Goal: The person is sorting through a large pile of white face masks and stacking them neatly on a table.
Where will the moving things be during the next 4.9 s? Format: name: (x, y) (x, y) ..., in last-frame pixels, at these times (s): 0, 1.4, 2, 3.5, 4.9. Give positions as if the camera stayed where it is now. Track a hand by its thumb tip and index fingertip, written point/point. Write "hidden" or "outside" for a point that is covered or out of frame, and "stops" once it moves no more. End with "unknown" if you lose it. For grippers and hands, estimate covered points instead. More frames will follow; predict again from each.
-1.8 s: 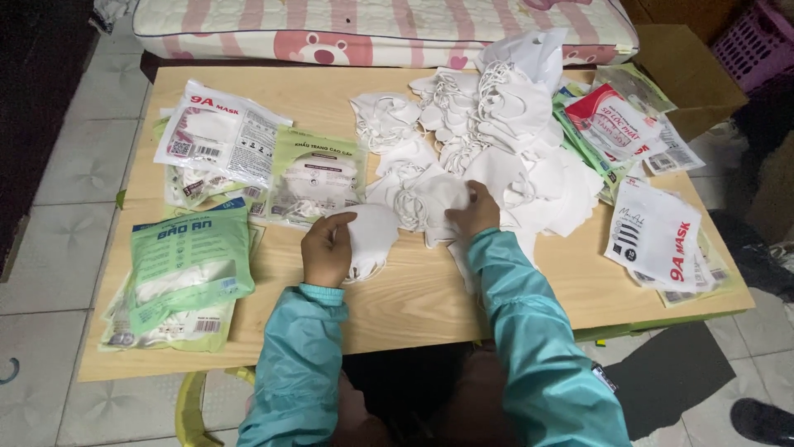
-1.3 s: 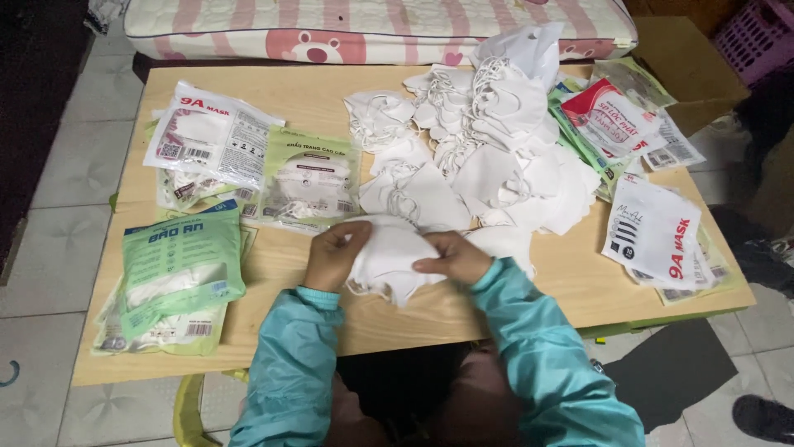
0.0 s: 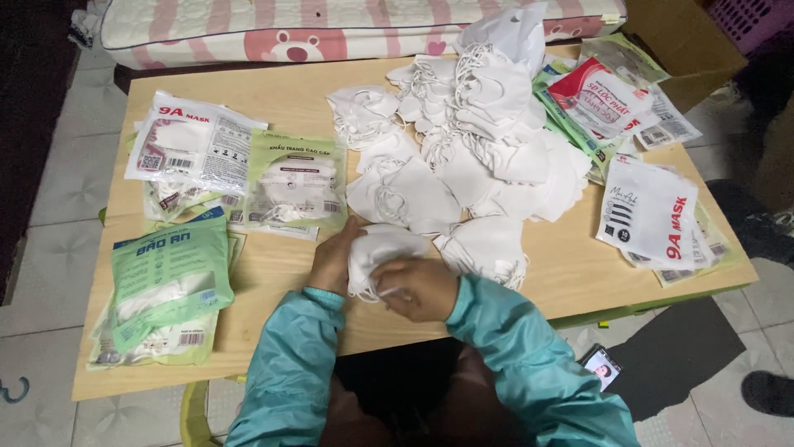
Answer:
stack of white face masks: (382, 258) (388, 249) (388, 249) (395, 257) (398, 269)
white face mask: hidden (477, 241) (479, 236) (393, 253) hidden
left hand: (358, 218)/(367, 232) (366, 241)/(367, 228) (365, 239)/(366, 229) (367, 249)/(370, 234) (380, 252)/(379, 246)
right hand: (384, 300)/(382, 296) (494, 229)/(517, 212) (514, 211)/(511, 204) (499, 225)/(513, 209) (506, 218)/(511, 211)

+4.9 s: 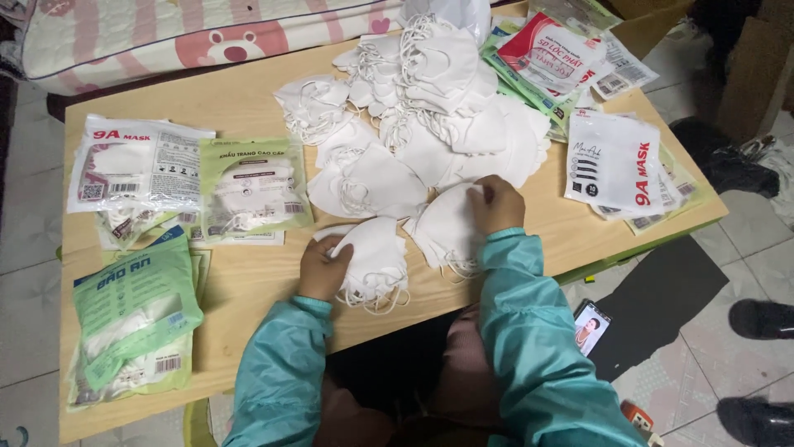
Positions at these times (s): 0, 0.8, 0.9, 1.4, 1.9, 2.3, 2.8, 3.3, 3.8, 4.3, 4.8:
white face mask: (449, 221) (381, 235) (380, 235) (387, 228) (372, 247) (347, 232) (329, 231) (325, 232) hidden hidden hidden
white face mask: hidden hidden hidden hidden hidden (383, 179) (380, 183) (400, 159) (356, 251) hidden hidden
left hand: (351, 248)/(349, 243) (341, 231)/(349, 228) (326, 224)/(347, 237) (323, 230)/(332, 229) (330, 220)/(332, 223) (323, 243)/(331, 228) (302, 241)/(305, 226) (301, 241)/(305, 228) (323, 237)/(322, 236) (329, 245)/(326, 222) (334, 249)/(339, 236)
right hand: (474, 193)/(478, 186) (410, 209)/(416, 206) (410, 209)/(416, 208) (435, 189)/(440, 189) (397, 217)/(404, 221) (406, 198)/(422, 180) (406, 197)/(411, 196) (419, 183)/(427, 188) (374, 245)/(375, 234) (396, 202)/(409, 183) (397, 198)/(407, 190)

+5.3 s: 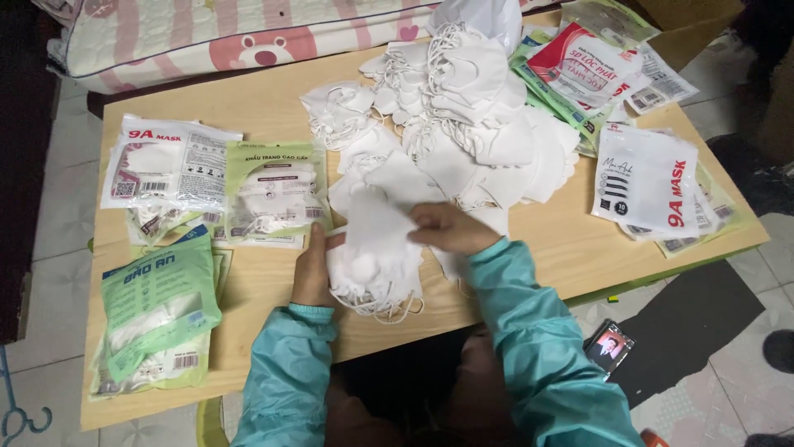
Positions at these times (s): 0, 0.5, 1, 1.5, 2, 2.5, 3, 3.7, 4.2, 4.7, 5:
white face mask: (378, 236) (376, 256) hidden hidden hidden hidden hidden hidden hidden hidden hidden
white face mask: hidden (396, 189) (399, 176) (377, 242) (388, 230) (386, 257) hidden hidden hidden hidden hidden
white face mask: hidden hidden hidden hidden hidden (397, 188) (395, 193) (389, 235) (383, 265) hidden hidden
white face mask: hidden hidden hidden hidden hidden hidden hidden hidden (384, 190) (386, 189) (399, 180)
left hand: (314, 225)/(344, 234) (355, 252)/(345, 233) (349, 252)/(356, 238) (336, 232)/(346, 230) (345, 240)/(348, 238) (360, 246)/(359, 248) (359, 244)/(358, 236) (332, 228)/(358, 233) (356, 257)/(346, 220) (359, 260)/(370, 248) (361, 257)/(370, 248)
right hand: (411, 235)/(413, 235) (414, 200)/(438, 183) (439, 175)/(440, 169) (409, 219)/(406, 207) (428, 203)/(427, 196) (406, 227)/(408, 225) (410, 202)/(434, 185) (426, 227)/(420, 223) (400, 203)/(430, 187) (408, 203)/(418, 192) (424, 183)/(425, 172)

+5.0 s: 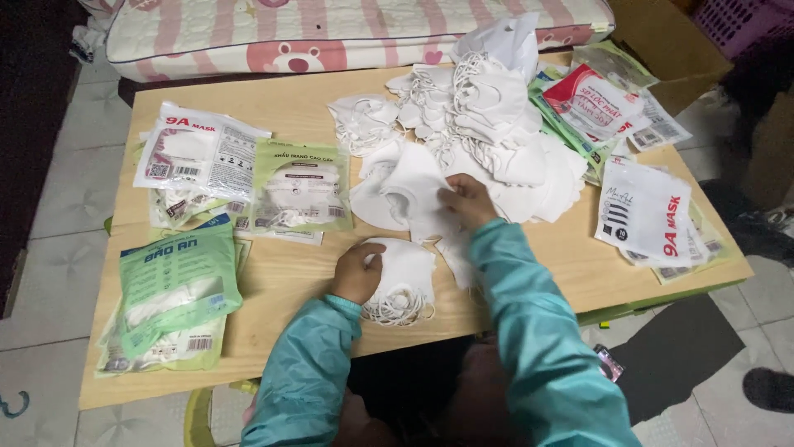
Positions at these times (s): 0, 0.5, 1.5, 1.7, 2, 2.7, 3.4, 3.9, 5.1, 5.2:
white face mask: (418, 189) (406, 271) (412, 273) (413, 275) hidden hidden hidden hidden hidden hidden
white face mask: hidden (403, 198) (405, 198) (415, 207) (406, 260) (397, 257) hidden hidden hidden hidden
white face mask: hidden hidden hidden hidden hidden (427, 212) (401, 256) (397, 263) hidden hidden
white face mask: hidden hidden hidden hidden hidden hidden hidden (474, 247) (408, 260) (406, 262)
left hand: (378, 257)/(386, 249) (364, 227)/(384, 246) (386, 266)/(393, 256) (386, 254)/(392, 255) (394, 256)/(382, 259) (383, 257)/(376, 257) (367, 231)/(372, 236) (367, 259)/(366, 224) (375, 246)/(374, 258) (377, 254)/(373, 257)
right hand: (441, 194)/(442, 184) (424, 232)/(428, 229) (425, 204)/(430, 193) (443, 207)/(441, 190) (424, 255)/(424, 236) (447, 212)/(454, 203) (417, 256)/(419, 246) (491, 236)/(515, 217) (439, 248)/(444, 247) (440, 251)/(440, 239)

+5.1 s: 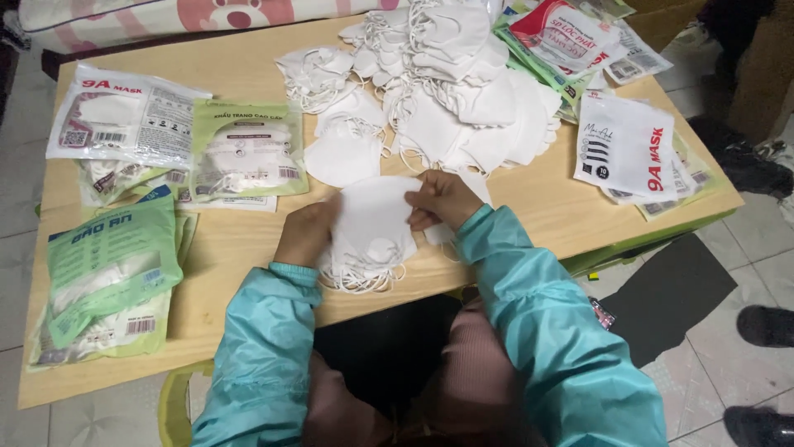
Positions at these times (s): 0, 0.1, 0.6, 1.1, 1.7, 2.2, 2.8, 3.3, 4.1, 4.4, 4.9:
stack of white face masks: (367, 251) (368, 246) (369, 241) (369, 251) (371, 239) (366, 237) (371, 238) (371, 234) (377, 247) (377, 247) (378, 234)
white face mask: hidden hidden (448, 201) (406, 179) (370, 216) hidden hidden hidden hidden hidden hidden
white face mask: hidden hidden hidden hidden (440, 207) (445, 201) (369, 213) hidden hidden hidden hidden
white face mask: hidden hidden hidden hidden hidden hidden (448, 202) (463, 187) (399, 174) (392, 192) (376, 210)
left hand: (335, 203)/(339, 220) (341, 214)/(338, 219) (336, 202)/(330, 205) (336, 206)/(332, 187) (338, 208)/(328, 184) (335, 216)/(313, 190) (332, 200)/(335, 195) (332, 208)/(351, 197) (326, 188)/(340, 189) (332, 184)/(349, 189) (350, 207)/(353, 190)
right hand: (409, 199)/(415, 198) (411, 202)/(412, 191) (474, 180)/(481, 174) (445, 156)/(447, 156) (443, 174)/(455, 168) (470, 194)/(480, 175) (470, 189)/(478, 172) (486, 175)/(495, 155) (444, 153)/(441, 152) (428, 159)/(423, 157) (462, 188)/(482, 172)

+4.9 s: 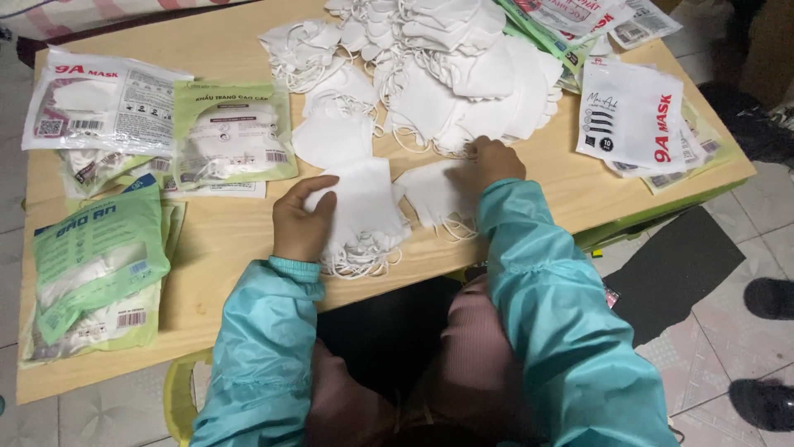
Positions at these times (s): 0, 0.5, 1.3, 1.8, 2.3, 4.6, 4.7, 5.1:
stack of white face masks: (363, 223) (363, 223) (356, 227) (356, 221) (358, 220) (383, 166) (406, 157) (457, 185)
white face mask: (439, 190) (446, 170) (355, 211) hidden hidden hidden hidden hidden
white face mask: hidden hidden (429, 195) (432, 189) (419, 155) hidden (213, 182) (250, 149)
left hand: (333, 196)/(335, 179) (332, 198)/(338, 186) (328, 205)/(329, 196) (321, 191)/(308, 182) (315, 193)/(320, 167) unknown
right hand: (453, 173)/(474, 155) (464, 156)/(468, 152) (432, 175)/(446, 155) (451, 178)/(456, 162) (446, 139)/(453, 127) (338, 211)/(327, 201) (364, 200)/(349, 189) (432, 201)/(412, 172)

